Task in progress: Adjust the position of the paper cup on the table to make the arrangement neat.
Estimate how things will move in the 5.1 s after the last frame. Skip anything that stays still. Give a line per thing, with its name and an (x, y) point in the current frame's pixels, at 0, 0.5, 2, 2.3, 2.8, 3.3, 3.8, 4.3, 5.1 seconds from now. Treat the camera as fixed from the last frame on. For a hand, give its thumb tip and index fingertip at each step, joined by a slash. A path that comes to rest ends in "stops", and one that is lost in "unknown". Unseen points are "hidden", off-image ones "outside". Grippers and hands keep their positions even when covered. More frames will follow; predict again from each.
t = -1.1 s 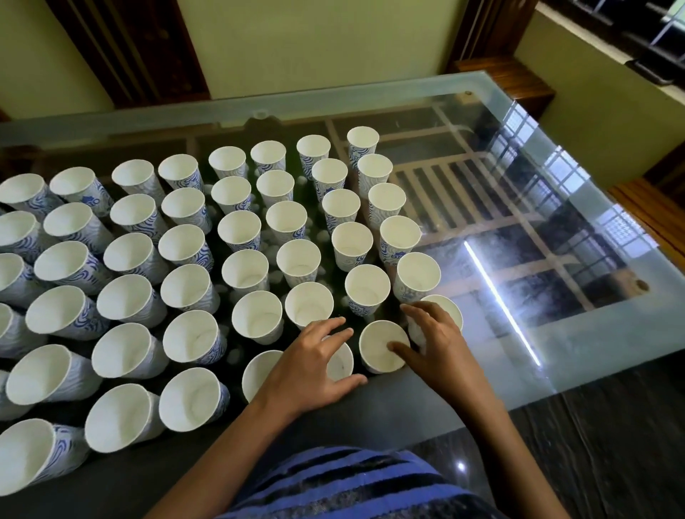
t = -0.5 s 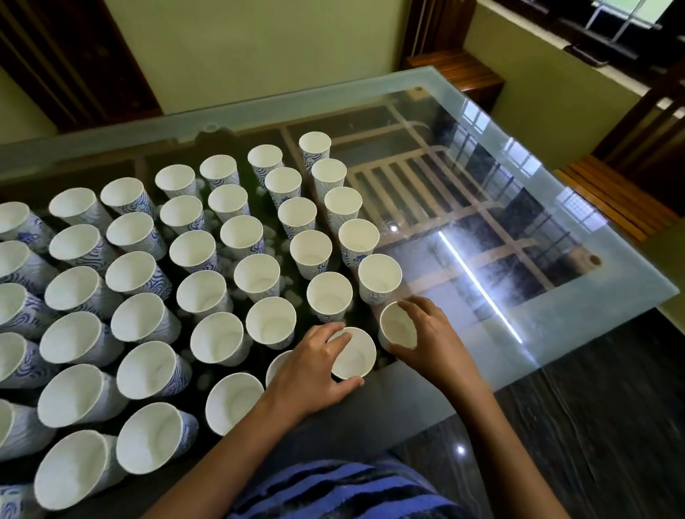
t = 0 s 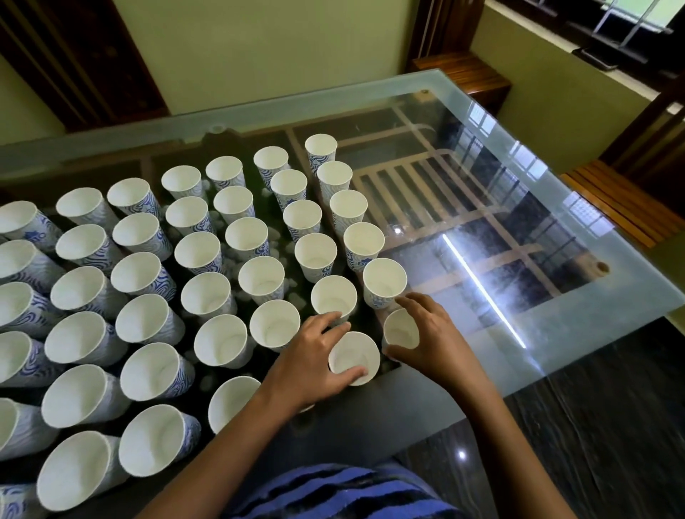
white paper cup with blue pattern: (383, 284) (379, 280) (391, 301) (391, 301) (391, 301) (391, 301) (391, 301) hidden hidden
left hand: (362, 365)/(346, 320) (350, 315)/(331, 272) (329, 268)/(311, 238) (330, 261)/(312, 231) (319, 218)/(300, 194) (319, 221)/(303, 198) (307, 183)/(287, 164) (305, 183)/(285, 164) (291, 155)/(274, 137)
right hand: (382, 342)/(393, 290) (363, 293)/(372, 249) (347, 253)/(351, 217) (344, 247)/(349, 210) (333, 211)/(340, 178) (336, 215)/(341, 183) (323, 182)/(329, 150) (321, 185)/(325, 153) (308, 150)/(313, 117)

